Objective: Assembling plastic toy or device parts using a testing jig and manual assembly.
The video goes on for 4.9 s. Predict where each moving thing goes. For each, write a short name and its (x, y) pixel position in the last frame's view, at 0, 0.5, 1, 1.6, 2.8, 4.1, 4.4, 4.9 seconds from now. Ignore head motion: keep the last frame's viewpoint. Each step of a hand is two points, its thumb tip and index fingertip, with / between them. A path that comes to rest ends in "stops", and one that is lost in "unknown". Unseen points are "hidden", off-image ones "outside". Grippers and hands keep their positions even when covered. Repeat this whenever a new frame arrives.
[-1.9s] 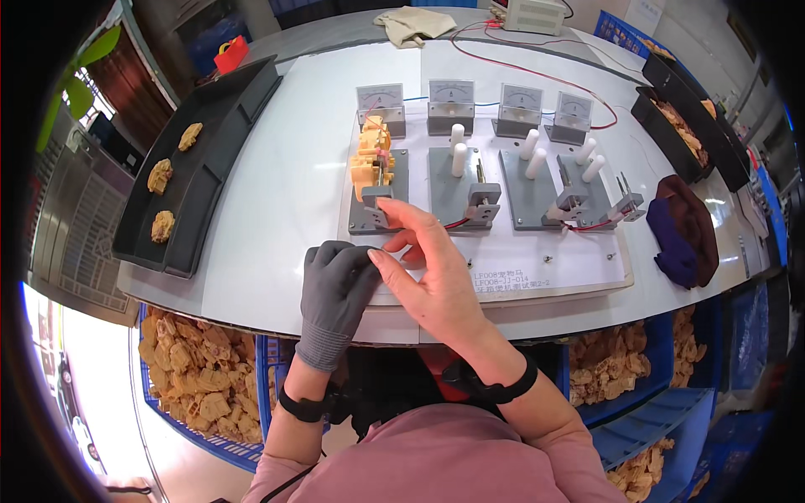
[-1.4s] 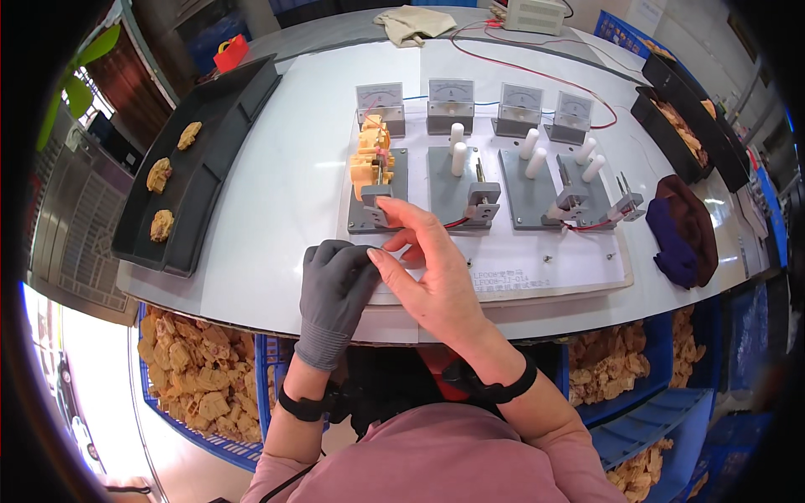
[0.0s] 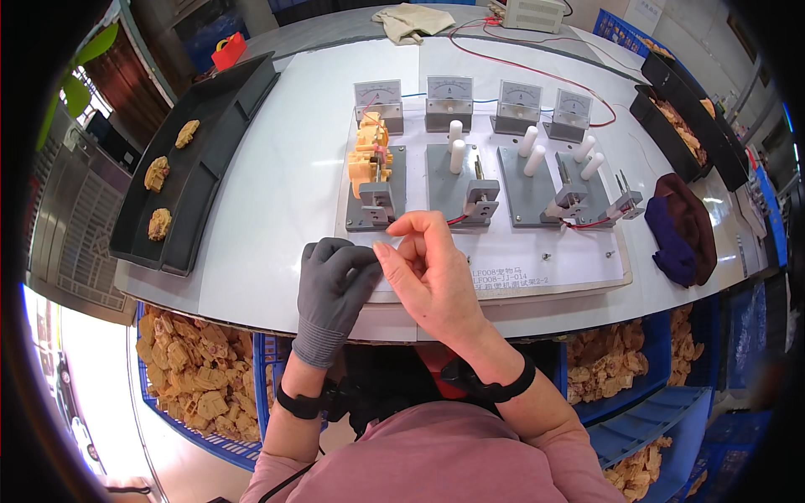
left hand: (375, 270)/(372, 259) (377, 272)/(374, 260) (372, 268)/(368, 257) (371, 267)/(367, 257) (378, 269)/(373, 257) (369, 273)/(365, 257) (264, 295)/(253, 273) (221, 341)/(208, 343)
right hand: (380, 253)/(397, 232) (382, 253)/(399, 230) (378, 252)/(398, 205) (375, 253)/(393, 202) (380, 254)/(389, 202) (372, 258)/(382, 204) (428, 237)/(442, 182) (444, 231)/(451, 185)

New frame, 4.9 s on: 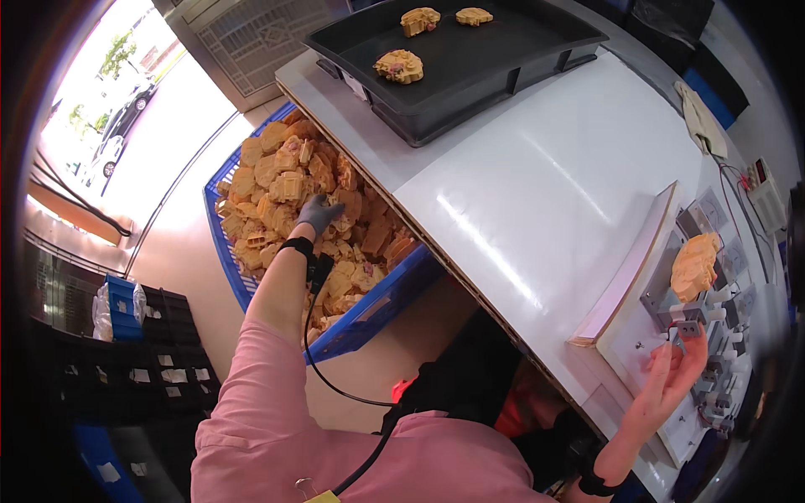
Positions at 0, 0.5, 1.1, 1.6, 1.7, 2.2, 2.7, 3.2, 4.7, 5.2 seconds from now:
yellow plastic gearbox: hidden (338, 213) (540, 247) (753, 290) (748, 259) (731, 315) (726, 319) stops
yellow plastic gearbox: hidden hidden hidden hidden hidden hidden hidden hidden (669, 421) (700, 393)
left hand: (341, 207)/(322, 196) (346, 220)/(332, 206) (526, 185)/(567, 221) (718, 284)/(740, 224) (758, 240)/(730, 183) (733, 328)/(739, 263) (549, 104)/(556, 119) (294, 299)/(280, 269) (663, 445)/(695, 399) (695, 416)/(731, 388)
right hand: (669, 350)/(696, 325) (666, 345)/(696, 321) (683, 375)/(708, 359) (676, 371)/(688, 360) (679, 373)/(690, 364) (676, 376)/(691, 362) (679, 376)/(703, 365) (676, 379)/(699, 368) (667, 455)/(697, 428) (723, 435)/(735, 413)

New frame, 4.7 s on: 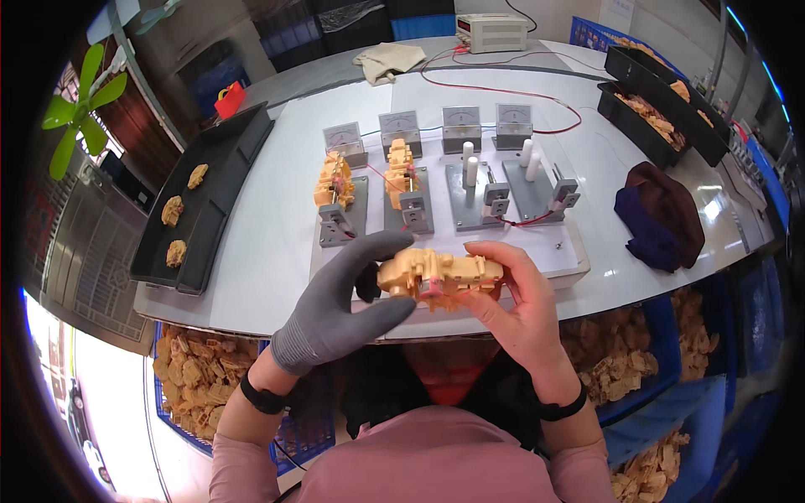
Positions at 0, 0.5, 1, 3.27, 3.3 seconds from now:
yellow plastic gearbox: (439, 277) (407, 237) (373, 139) (474, 166) (474, 166)
left hand: (405, 304)/(404, 246) (396, 258)/(405, 201) (356, 139)/(375, 128) (292, 303)/(291, 285) (299, 299)/(297, 280)
right hand: (460, 299)/(471, 248) (512, 213)/(517, 183) (485, 221)/(499, 199) (487, 231)/(492, 235) (489, 231)/(493, 236)

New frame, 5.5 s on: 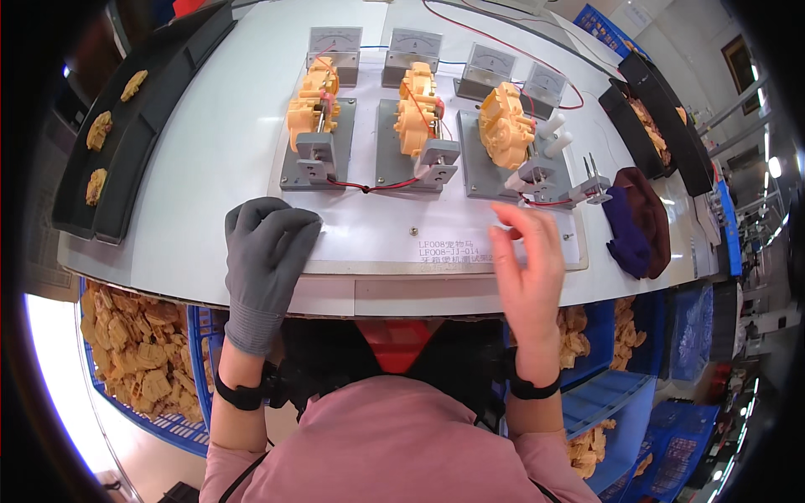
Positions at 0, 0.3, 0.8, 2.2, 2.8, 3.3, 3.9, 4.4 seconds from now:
left hand: (311, 230)/(309, 220) (310, 229)/(309, 219) (311, 230)/(309, 219) (325, 244)/(316, 216) (318, 227)/(317, 216) (315, 226)/(314, 217) stops
right hand: (481, 238)/(490, 216) (509, 236)/(513, 229) (507, 230)/(514, 228) (514, 229)/(518, 226) (517, 231)/(520, 227) (486, 241)/(494, 224) (419, 232)/(428, 227) (417, 233)/(426, 228)

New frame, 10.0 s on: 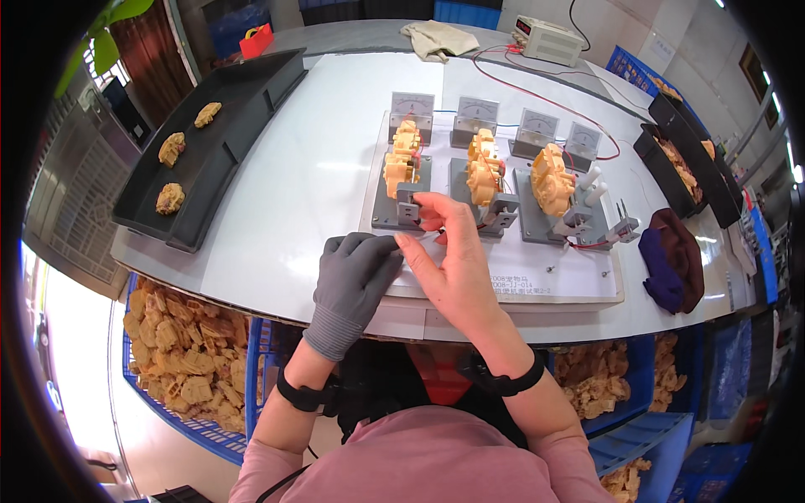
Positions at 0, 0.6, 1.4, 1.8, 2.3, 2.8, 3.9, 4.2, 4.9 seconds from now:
yellow plastic gearbox: (402, 158) (402, 158) (402, 158) (402, 158) (405, 151) (492, 324) hidden hidden hidden
left hand: (391, 263)/(392, 242) (363, 138)/(362, 128) (354, 159)/(355, 147) (352, 159)/(352, 146) (440, 156)/(401, 121) (469, 352)/(504, 280) (307, 255)/(299, 256) (304, 257)/(297, 258) (331, 276)/(328, 265)
right hand: (404, 243)/(421, 197) (408, 238)/(427, 197) (400, 262)/(403, 258) (401, 265)/(404, 259) (392, 257)/(399, 216) (482, 348)/(503, 261) (508, 353)/(503, 345) (453, 380)/(441, 369) (441, 401)/(445, 398)

